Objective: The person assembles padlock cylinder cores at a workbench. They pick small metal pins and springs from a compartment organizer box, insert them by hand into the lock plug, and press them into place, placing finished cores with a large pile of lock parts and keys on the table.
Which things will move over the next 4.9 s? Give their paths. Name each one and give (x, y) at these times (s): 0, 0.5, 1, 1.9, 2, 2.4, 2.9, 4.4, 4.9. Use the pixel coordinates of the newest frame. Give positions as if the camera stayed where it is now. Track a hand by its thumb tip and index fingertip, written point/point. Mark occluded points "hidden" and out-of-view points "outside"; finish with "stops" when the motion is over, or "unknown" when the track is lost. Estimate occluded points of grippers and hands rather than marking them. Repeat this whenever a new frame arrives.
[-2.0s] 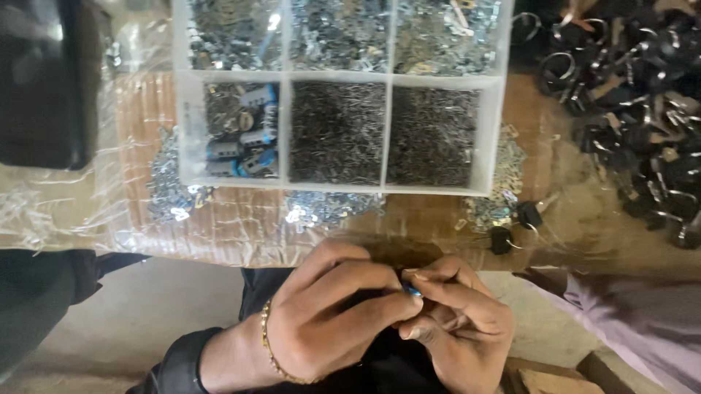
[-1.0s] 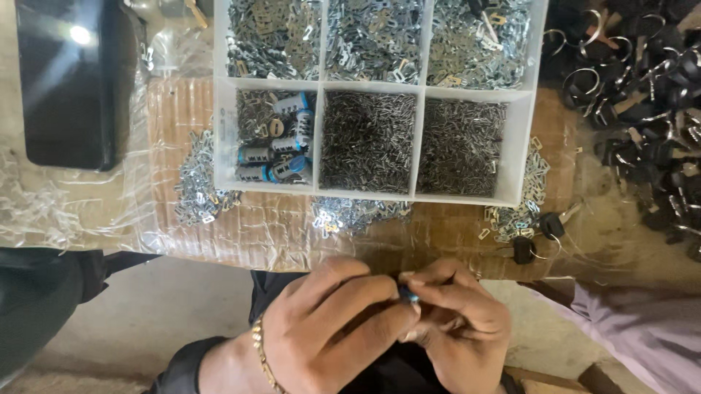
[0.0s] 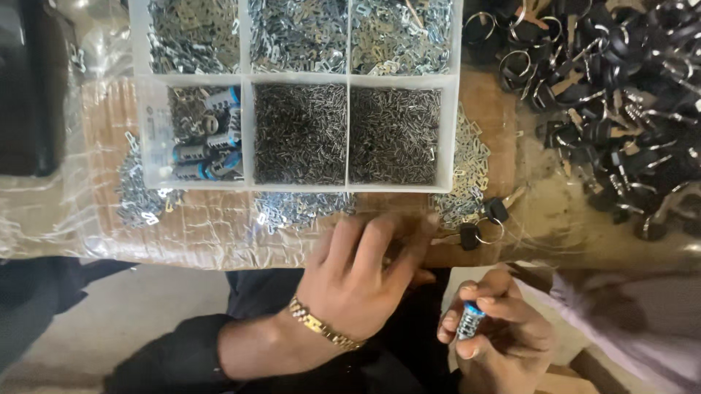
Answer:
grey lock plug with blue cap: (470, 321) (393, 299) (330, 319) (325, 292) (313, 286) (334, 284) (335, 311) (290, 323) (386, 297)
black-headed keys on a ring: hidden hidden hidden hidden (178, 288) hidden hidden hidden (196, 263)
left hand: (413, 269)/(423, 236) (305, 286)/(303, 280) (295, 321)/(294, 303) (226, 283)/(209, 279) (233, 286)/(217, 282) (300, 304)/(286, 292) (306, 313)/(298, 276) (262, 314)/(256, 295) (235, 258)/(221, 235)
right hand: (465, 346)/(485, 308) (393, 322)/(406, 275) (333, 327)/(333, 289) (328, 310)/(322, 268) (319, 308)/(316, 266) (332, 309)/(340, 265) (337, 338)/(335, 298) (302, 343)/(299, 304) (388, 315)/(384, 274)

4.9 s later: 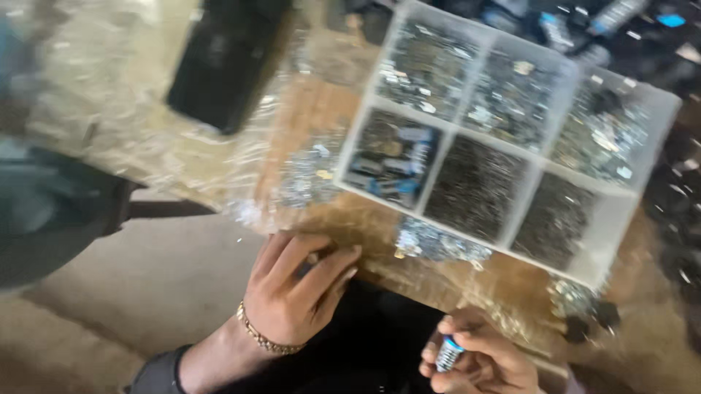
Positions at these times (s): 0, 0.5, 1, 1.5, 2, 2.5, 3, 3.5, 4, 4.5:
grey lock plug with blue cap: (448, 353) (420, 338) (415, 324) (417, 329) (435, 347) (488, 373) (619, 383) hidden hidden hidden
black-headed keys on a ring: (312, 260) hidden hidden hidden hidden hidden (580, 362) (397, 363) hidden hidden
left hand: (341, 267)/(349, 245) (342, 263)/(329, 204) (337, 297)/(334, 290) (408, 339)/(408, 329) (439, 361)/(448, 357) (488, 377)/(504, 337) (534, 354)/(547, 322) (387, 376)/(397, 362) (402, 163)/(425, 141) (452, 201)/(459, 188)
right hand: (442, 371)/(455, 331) (427, 342)/(429, 314) (401, 354)/(429, 309) (410, 357)/(427, 316) (429, 374)/(447, 329) (520, 376)/(529, 350) (642, 352)/(641, 334) (459, 346)/(443, 325) (528, 286)/(545, 255) (576, 227)/(579, 202)

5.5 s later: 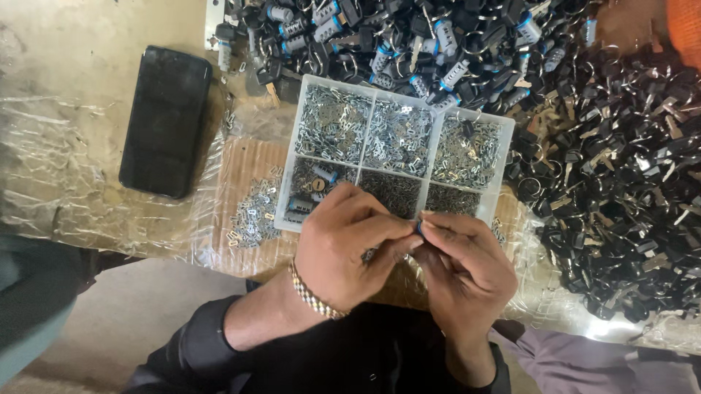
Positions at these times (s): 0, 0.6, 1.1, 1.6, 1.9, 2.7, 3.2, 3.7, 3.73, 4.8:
grey lock plug with blue cap: (417, 228) (423, 226) (416, 225) (415, 229) (427, 220) (421, 227) (417, 227) (427, 217) (427, 218) (421, 224)
left hand: (407, 234)/(405, 224) (406, 225)/(407, 219) (405, 229)/(399, 223) (404, 230)/(398, 224) (390, 208)/(385, 201) (405, 223)/(403, 209) (397, 232)/(393, 219) (388, 211)/(399, 193) (393, 210)/(400, 192) (404, 227)/(406, 216)
right hand: (417, 241)/(428, 219) (418, 242)/(435, 213) (415, 242)/(427, 217) (415, 243)/(426, 218) (420, 236)/(439, 205) (414, 240)/(434, 215) (414, 241)/(427, 221) (420, 233)/(440, 200) (419, 233)/(440, 200) (415, 235)/(434, 211)

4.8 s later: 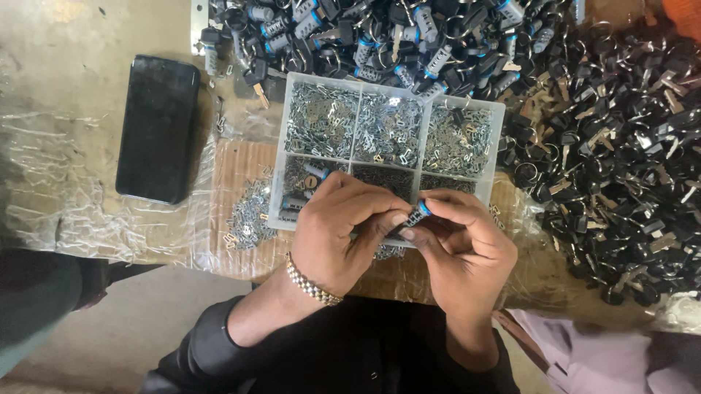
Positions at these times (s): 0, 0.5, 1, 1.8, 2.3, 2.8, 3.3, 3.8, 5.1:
grey lock plug with blue cap: (416, 216) (422, 209) (424, 208) (417, 219) (411, 224) (411, 218) (419, 210) (410, 222) (473, 335)
left hand: (398, 218)/(399, 207) (387, 212)/(383, 200) (383, 199)/(377, 194) (405, 218)/(401, 213) (404, 222)/(393, 219) (397, 216)/(386, 208) (393, 214)/(400, 201) (394, 227)/(396, 211) (618, 156)/(636, 137)
right hand: (412, 227)/(429, 201) (417, 224)/(433, 194) (414, 221)/(434, 189) (411, 233)/(429, 206) (406, 234)/(424, 214) (408, 230)/(423, 205) (413, 224)/(431, 195) (407, 229)/(424, 209) (458, 341)/(483, 326)

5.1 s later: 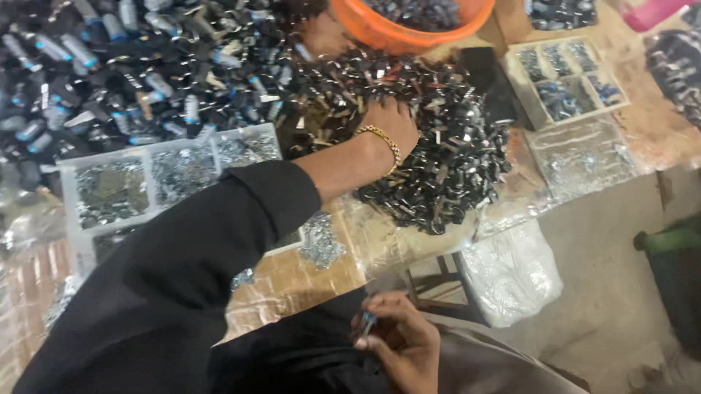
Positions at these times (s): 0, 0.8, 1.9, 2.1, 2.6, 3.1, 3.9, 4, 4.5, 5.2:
grey lock plug with blue cap: (367, 323) (367, 306) (345, 350) (373, 352) (347, 348) (285, 352) (296, 350) (278, 356) (252, 356) (232, 368)
left hand: (397, 138)/(401, 123) (257, 383)/(255, 374) (266, 379)/(266, 350) (306, 300)/(297, 260) (258, 353)/(256, 331) (252, 362)/(237, 343) (208, 375)/(204, 352) (178, 376)/(172, 359) (172, 356)/(157, 349) (149, 375)/(118, 345)
right hand: (359, 337)/(369, 310) (367, 325)/(373, 299) (349, 374)/(348, 328) (366, 373)/(367, 331) (343, 368)/(348, 325) (285, 370)/(286, 337) (303, 371)/(293, 327) (283, 377)/(277, 331) (253, 375)/(253, 337) (239, 387)/(227, 351)

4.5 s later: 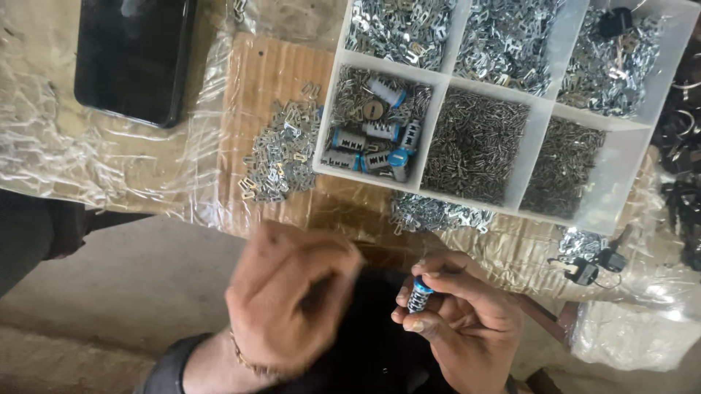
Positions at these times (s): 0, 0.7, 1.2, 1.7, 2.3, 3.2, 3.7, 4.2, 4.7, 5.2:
grey lock plug with blue cap: (418, 295) (391, 292) (416, 323) (485, 329) (421, 342) (446, 309) (422, 308) (407, 308) (427, 313) (440, 340)
left hand: (361, 262)/(363, 256) (317, 255)/(311, 215) (315, 272)/(326, 248) (384, 271)/(396, 266) (420, 325)/(439, 315) (376, 290)/(382, 279) (420, 347)/(436, 323) (319, 264)/(317, 235) (408, 316)/(418, 312) (436, 332)/(455, 322)
right hand: (411, 314)/(428, 277) (388, 314)/(397, 275) (411, 337)/(428, 303) (464, 349)/(497, 311) (425, 352)/(437, 319) (431, 326)/(457, 285) (421, 330)/(429, 299) (394, 323)/(412, 281) (419, 332)/(432, 291) (438, 350)/(451, 315)

